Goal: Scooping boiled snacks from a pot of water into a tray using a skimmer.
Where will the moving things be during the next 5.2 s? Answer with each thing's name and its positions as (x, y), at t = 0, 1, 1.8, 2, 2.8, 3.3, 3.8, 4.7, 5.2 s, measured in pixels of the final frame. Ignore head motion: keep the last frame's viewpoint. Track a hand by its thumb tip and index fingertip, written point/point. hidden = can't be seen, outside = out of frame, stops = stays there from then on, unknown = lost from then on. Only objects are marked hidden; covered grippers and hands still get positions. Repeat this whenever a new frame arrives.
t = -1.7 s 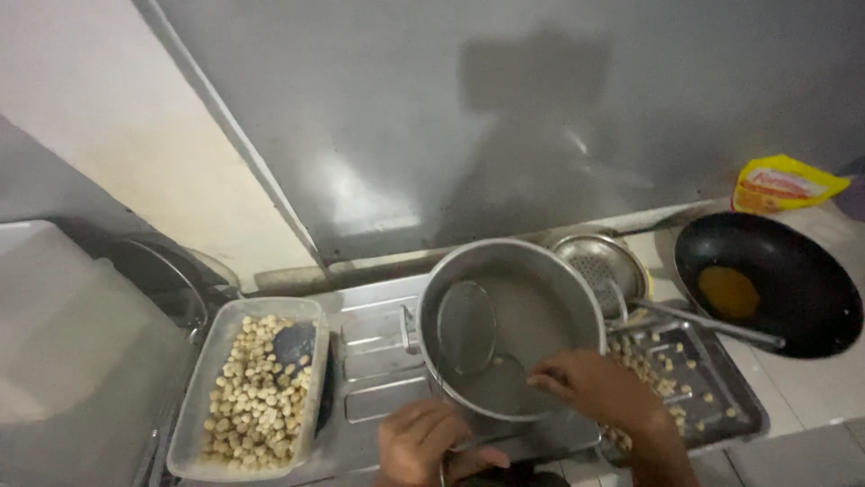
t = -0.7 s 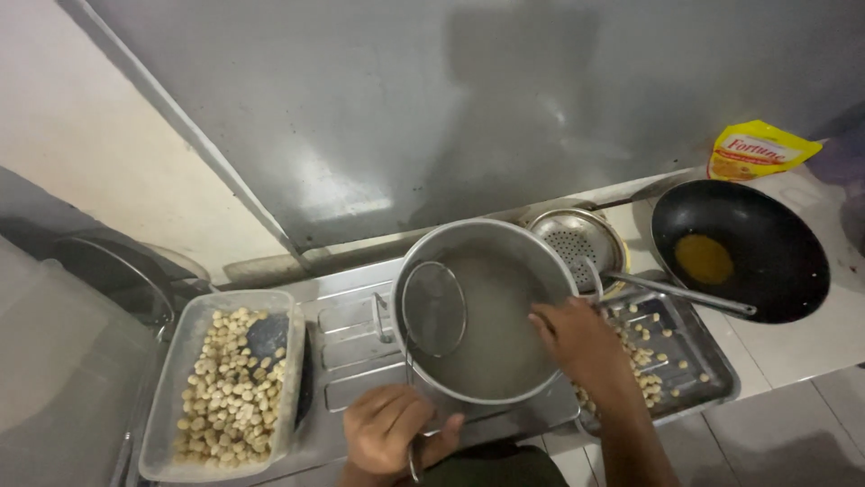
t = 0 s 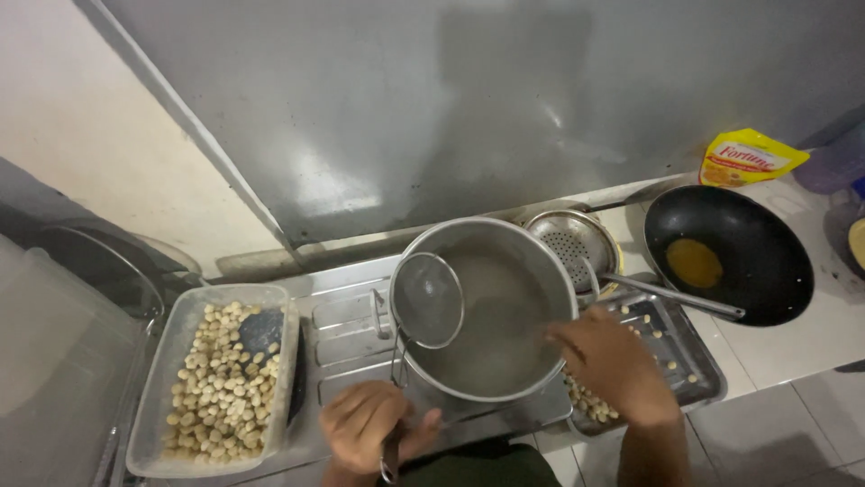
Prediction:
large round mesh skimmer: (427, 302) (424, 309) (456, 331) (470, 336) (469, 323) (469, 326) (470, 322) (456, 308) (456, 309)
small round mesh skimmer: (497, 331) (454, 332) (504, 294) (506, 308) (501, 291) (473, 307) (490, 284) (474, 311) (465, 297)
left hand: (432, 399)/(402, 412) (430, 389)/(405, 409) (454, 394)/(429, 407) (468, 408)/(445, 405) (453, 398)/(441, 395) (452, 392)/(444, 396) (452, 391)/(441, 394) (459, 398)/(442, 395) (458, 399)/(442, 392)
right hand: (551, 342)/(539, 331) (518, 361)/(514, 354) (565, 337)/(561, 317) (561, 339)/(559, 320) (545, 320)/(545, 309) (534, 318)/(531, 312) (534, 314)/(533, 305) (541, 334)/(537, 321) (534, 325)/(530, 318)

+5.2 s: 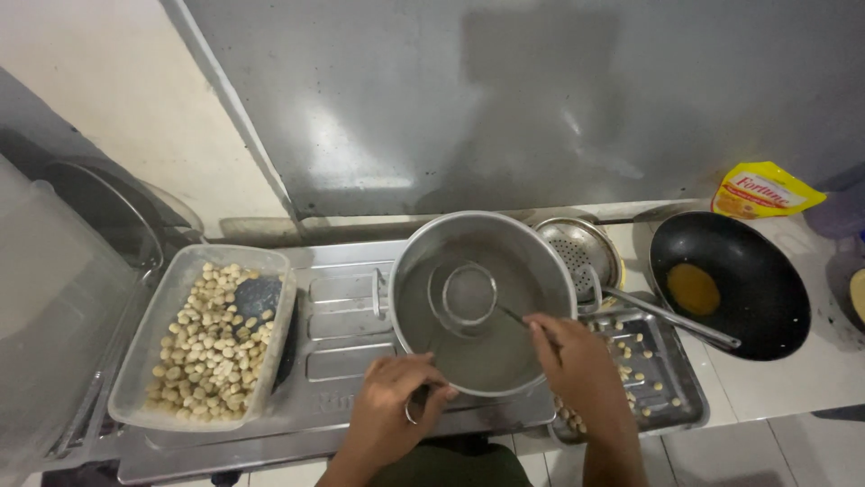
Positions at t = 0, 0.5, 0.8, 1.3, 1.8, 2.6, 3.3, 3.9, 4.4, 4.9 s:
small round mesh skimmer: (469, 295) (490, 282) (495, 268) (474, 294) (475, 273) (489, 288) (493, 288) (494, 285) (480, 289) (479, 278)
left hand: (452, 394)/(437, 385) (451, 401)/(434, 384) (443, 402)/(430, 380) (444, 402)/(429, 381) (446, 402)/(429, 382) (447, 400)/(430, 380) (445, 389)/(434, 378) (439, 380)/(425, 378) stops
right hand: (534, 331)/(530, 324) (522, 316)/(522, 310) (522, 313)/(520, 305) (509, 318)/(508, 309) (515, 308)/(513, 299) (518, 316)/(519, 309) (524, 320)/(525, 314) (533, 318)/(532, 312) (525, 320)/(523, 312) (523, 310)/(521, 302)

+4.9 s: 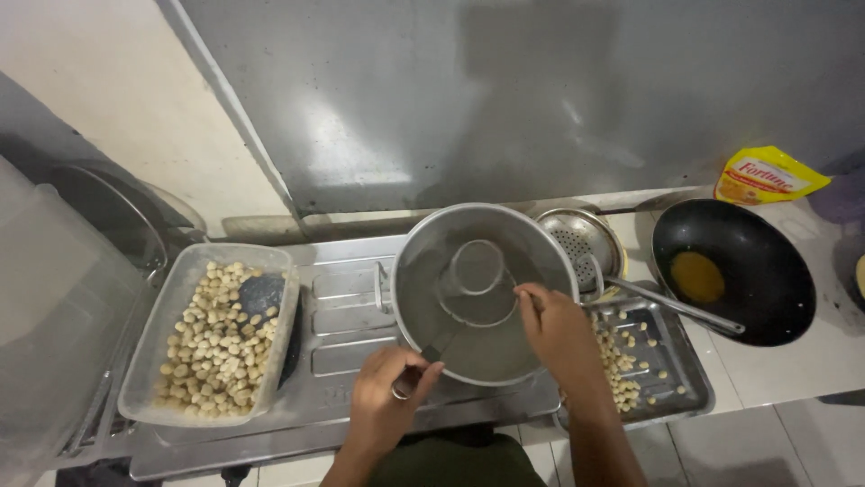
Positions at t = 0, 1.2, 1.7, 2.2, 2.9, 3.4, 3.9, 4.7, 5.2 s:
large round mesh skimmer: (476, 295) (480, 297) (485, 279) (477, 273) (442, 288) (423, 278) (413, 265) (419, 255) (412, 250)
small round mesh skimmer: (477, 266) (495, 280) (488, 299) (516, 284) (522, 266) (518, 332) (490, 340) (483, 329) (485, 331)
left hand: (438, 368)/(421, 368) (430, 365)/(417, 359) (421, 363)/(423, 358) (421, 361)/(426, 348) (432, 421)/(445, 399) (452, 429)/(478, 404) (458, 444)/(431, 431) (437, 412)/(435, 409) (468, 421)/(434, 411)
right hand: (522, 298)/(520, 290) (536, 307)/(533, 301) (546, 326)/(543, 316) (577, 311)/(574, 303) (570, 315)/(566, 300) (539, 328)/(550, 333) (508, 327)/(513, 330) (529, 316)/(538, 328) (490, 280)/(497, 304)

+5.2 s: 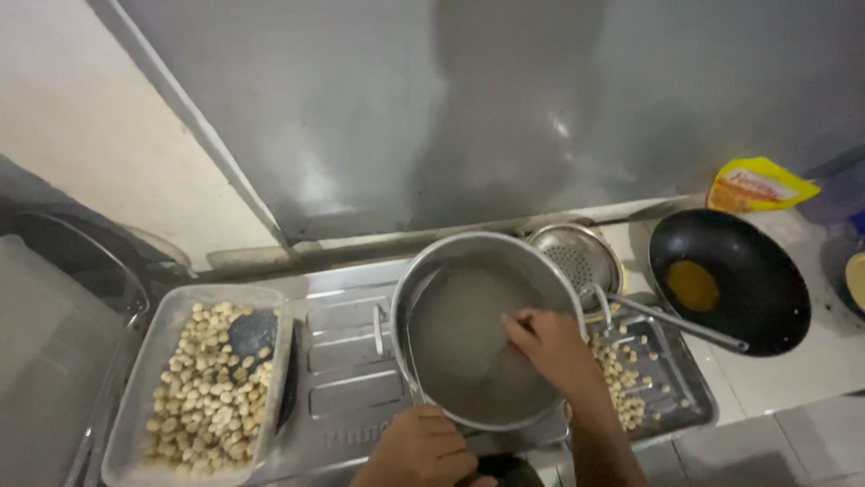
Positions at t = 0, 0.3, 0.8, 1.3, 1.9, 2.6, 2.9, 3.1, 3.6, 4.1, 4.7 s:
large round mesh skimmer: (423, 294) (425, 297) (420, 300) (420, 306) (422, 306) (423, 305) (427, 308) (428, 315) (447, 324) (441, 317) (428, 314)
small round mesh skimmer: (500, 371) (474, 323) (482, 393) (463, 360) (481, 407) (489, 352) (479, 297) (475, 301) (487, 286) (526, 337) (457, 363)
left hand: (494, 479)/(456, 468) (490, 475)/(451, 475) (496, 463)/(464, 468) (504, 462)/(473, 468) (505, 464)/(475, 468) (501, 459)/(459, 469) (487, 442)/(460, 452) (479, 434)/(460, 449) (489, 435)/(480, 440) outside outside
right hand: (504, 318)/(511, 340) (501, 308)/(510, 324) (518, 358)/(529, 379) (515, 305)/(516, 319) (530, 333)/(535, 358) (508, 296)/(517, 310) (512, 311)/(510, 298) (514, 320)/(511, 297) (555, 347)/(544, 319) (549, 350)/(550, 341) (520, 373)/(519, 357)

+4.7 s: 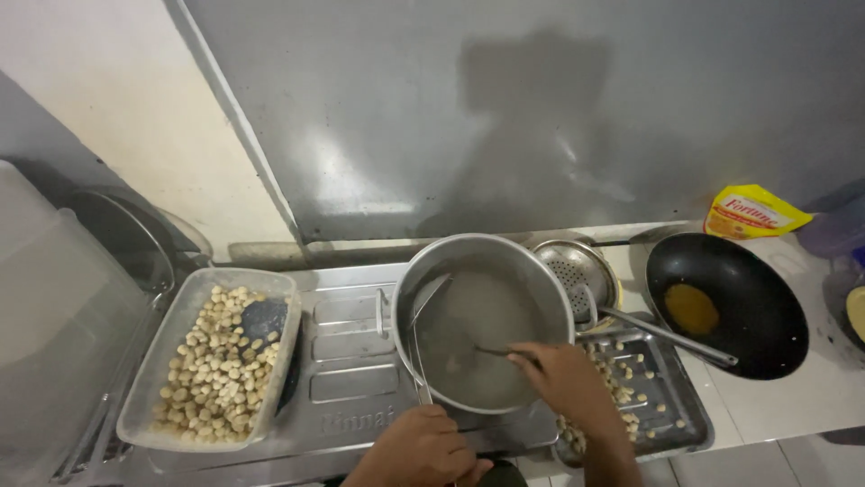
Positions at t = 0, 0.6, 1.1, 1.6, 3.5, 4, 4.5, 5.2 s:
small round mesh skimmer: (454, 349) (506, 306) (514, 357) (490, 355) hidden (478, 318) (509, 262) (498, 331)
left hand: (485, 466)/(449, 468) (484, 472)/(451, 472) (484, 470)/(445, 473) (491, 468)/(467, 460) unknown
right hand: (514, 360)/(513, 347) (549, 339)/(549, 325) (537, 361)/(543, 369) (525, 367)/(525, 362) (520, 334)/(516, 330) (553, 318)/(551, 316) (568, 323)/(554, 297) (537, 333)/(538, 333)

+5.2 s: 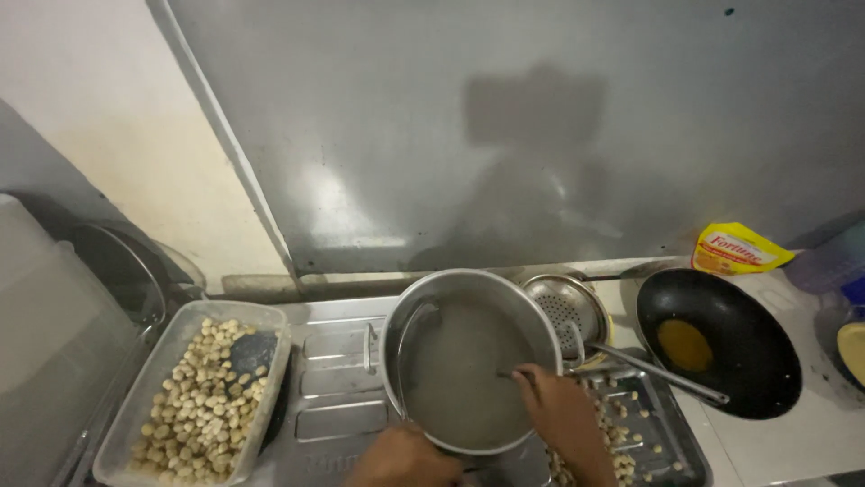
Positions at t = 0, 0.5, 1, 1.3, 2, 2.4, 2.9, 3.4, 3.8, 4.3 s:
small round mesh skimmer: (480, 371) (457, 372) (494, 334) (497, 364) (431, 396) (458, 351) (497, 365) (453, 409) (462, 349) (484, 341)
left hand: (448, 475)/(454, 463) outside outside outside outside outside outside outside outside outside
right hand: (518, 373)/(521, 373) (511, 390)/(510, 381) (541, 381)/(533, 360) (524, 402)/(522, 390) (491, 405)/(489, 397) (519, 403)/(505, 382) (525, 393)/(524, 390) (508, 397)/(507, 396) (534, 388)/(525, 374) (559, 380)/(552, 364)

